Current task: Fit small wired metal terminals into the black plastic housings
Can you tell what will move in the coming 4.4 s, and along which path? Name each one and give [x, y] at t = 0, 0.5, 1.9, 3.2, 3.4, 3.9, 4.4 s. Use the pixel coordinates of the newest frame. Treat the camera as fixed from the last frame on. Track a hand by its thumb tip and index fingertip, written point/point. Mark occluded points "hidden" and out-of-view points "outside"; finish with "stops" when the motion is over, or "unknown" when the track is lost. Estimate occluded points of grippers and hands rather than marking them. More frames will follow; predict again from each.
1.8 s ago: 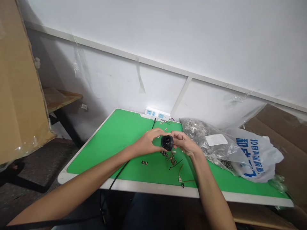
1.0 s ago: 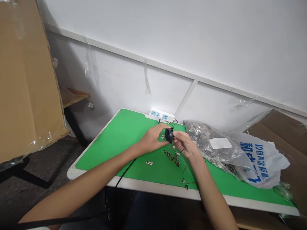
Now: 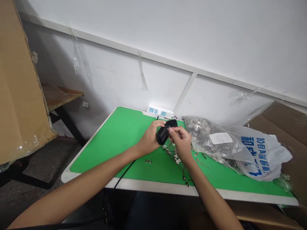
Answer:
left hand: [167, 137]/[165, 127] [165, 137]/[166, 128] [170, 141]/[173, 122] [171, 146]/[170, 129] [168, 141]/[168, 127] [169, 142]/[168, 129] [166, 141]/[169, 130]

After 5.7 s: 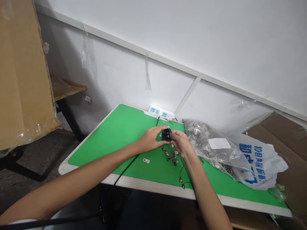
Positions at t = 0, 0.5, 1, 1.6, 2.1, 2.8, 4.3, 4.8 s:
right hand: [168, 133]/[169, 134] [176, 126]/[177, 129] [169, 130]/[171, 134] stops

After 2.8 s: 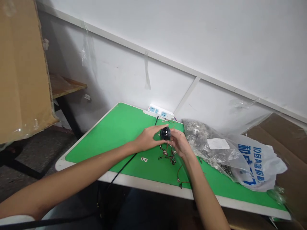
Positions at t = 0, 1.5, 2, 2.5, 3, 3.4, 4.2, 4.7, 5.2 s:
black plastic housing: [166, 134] [165, 135] [165, 135] [165, 135] [165, 136] [164, 130] [163, 131] [162, 127] [162, 128]
left hand: [167, 142]/[169, 126] [167, 142]/[169, 127] [166, 142]/[169, 128] [166, 142]/[169, 128] [166, 142]/[170, 128] [165, 137]/[164, 123] [163, 138]/[164, 126] [165, 133]/[165, 120] [165, 137]/[167, 119]
right hand: [167, 130]/[168, 132] [166, 131]/[167, 133] [166, 131]/[167, 133] [167, 132]/[167, 133] [166, 131]/[167, 133] [169, 126]/[169, 128] [164, 126]/[164, 126] [175, 124]/[170, 122] [166, 131]/[165, 131]

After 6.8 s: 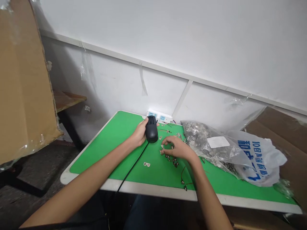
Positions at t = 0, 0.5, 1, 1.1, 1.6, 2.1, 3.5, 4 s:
black plastic housing: [152, 130] [155, 129] [156, 134] [158, 135] [162, 138] [160, 135] [159, 147] [159, 148]
left hand: [149, 117]/[154, 119] [155, 118]/[156, 123] [158, 123]/[156, 131] [159, 124]/[158, 131] [162, 128]/[165, 126] [159, 128]/[161, 128] [164, 126]/[164, 134] [164, 127]/[162, 137]
right hand: [162, 152]/[162, 147] [168, 138]/[167, 140] [169, 132]/[167, 130] [169, 132]/[167, 131] [168, 128]/[168, 128] [165, 131]/[166, 131] stops

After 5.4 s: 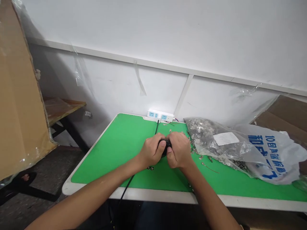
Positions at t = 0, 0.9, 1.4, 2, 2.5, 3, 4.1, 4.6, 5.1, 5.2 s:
black plastic housing: [166, 146] [164, 147] [160, 138] [164, 117] [163, 117] [161, 122] [164, 120] stops
left hand: [165, 142]/[166, 144] [164, 144]/[165, 145] [160, 144]/[157, 127] [160, 125]/[157, 136] [157, 124]/[155, 125] [157, 125]/[157, 132] [160, 130]/[159, 131] stops
right hand: [167, 146]/[166, 146] [168, 144]/[166, 146] [165, 127]/[169, 134] [169, 124]/[166, 125] [165, 127]/[162, 124] [163, 137]/[160, 137] [162, 140]/[160, 138] stops

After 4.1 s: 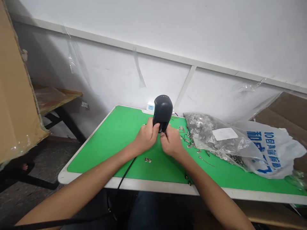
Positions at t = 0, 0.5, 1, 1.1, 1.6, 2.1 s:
right hand: [160, 133]/[159, 131] [159, 133]/[158, 130] [159, 134]/[158, 130] [159, 133]/[158, 130] [159, 132]/[155, 129] [161, 122]/[156, 130]

